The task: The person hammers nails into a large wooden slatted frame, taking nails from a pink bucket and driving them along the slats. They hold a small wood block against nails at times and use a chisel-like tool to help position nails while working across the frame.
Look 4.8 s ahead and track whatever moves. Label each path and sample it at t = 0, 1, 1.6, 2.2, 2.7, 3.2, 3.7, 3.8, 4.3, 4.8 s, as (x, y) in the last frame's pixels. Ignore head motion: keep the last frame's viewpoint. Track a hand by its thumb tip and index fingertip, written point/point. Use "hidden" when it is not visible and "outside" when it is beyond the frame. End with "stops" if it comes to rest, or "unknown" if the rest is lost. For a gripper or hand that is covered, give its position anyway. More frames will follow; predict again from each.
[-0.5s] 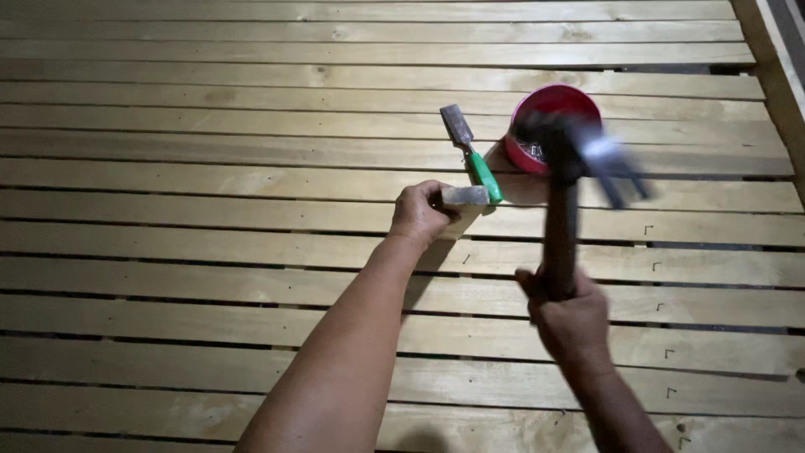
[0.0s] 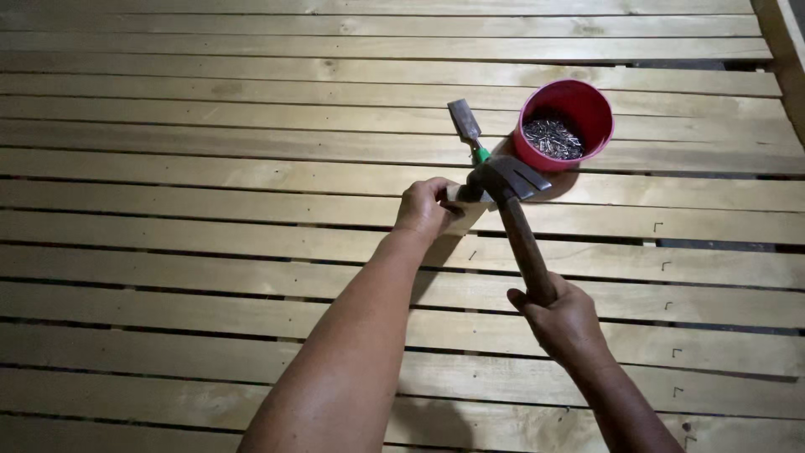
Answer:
claw hammer with wooden handle: (513, 220) (543, 254) (545, 271) (515, 282) (539, 268) (522, 268) (532, 311) stops
small wood block: (464, 209) (464, 206) (463, 206) (459, 204) (455, 208) (453, 207) (456, 209) (468, 219) (460, 171) (448, 165)
left hand: (461, 207)/(464, 190) (459, 211)/(456, 191) (459, 211)/(453, 190) (453, 210)/(449, 190) (451, 215)/(447, 192) (448, 214)/(444, 194) (461, 203)/(449, 203) (475, 215)/(468, 209) (456, 164)/(465, 144) (447, 163)/(443, 152)
right hand: (510, 298)/(523, 298) (519, 313)/(532, 321) (510, 319)/(519, 324) (495, 319)/(510, 315) (501, 312)/(512, 319) (500, 316)/(512, 314) (523, 360)/(529, 371) (521, 360)/(530, 375) (520, 363)/(528, 372) (526, 364)/(532, 368)

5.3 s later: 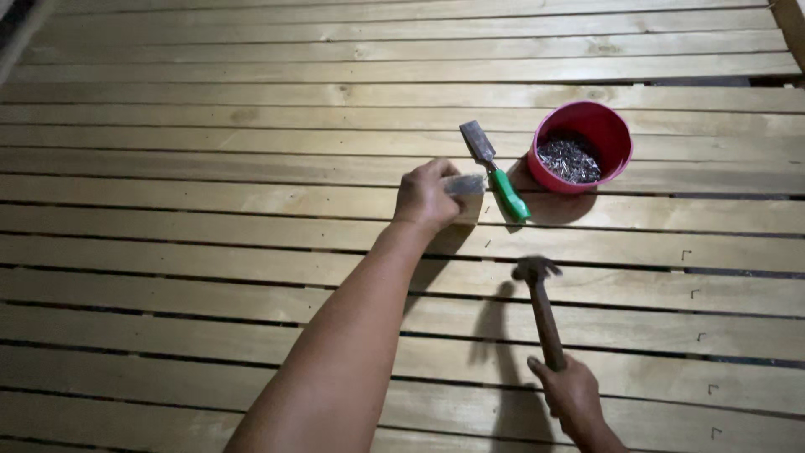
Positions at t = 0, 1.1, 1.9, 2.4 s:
claw hammer with wooden handle: (542, 308) (537, 206) (529, 202) (566, 215)
left hand: (463, 200)/(456, 180) (484, 211)/(472, 199) (481, 198)/(468, 181) (476, 191)/(458, 166)
right hand: (529, 360)/(543, 368) (537, 288)/(554, 293) (527, 277)/(541, 275) (540, 288)/(558, 302)

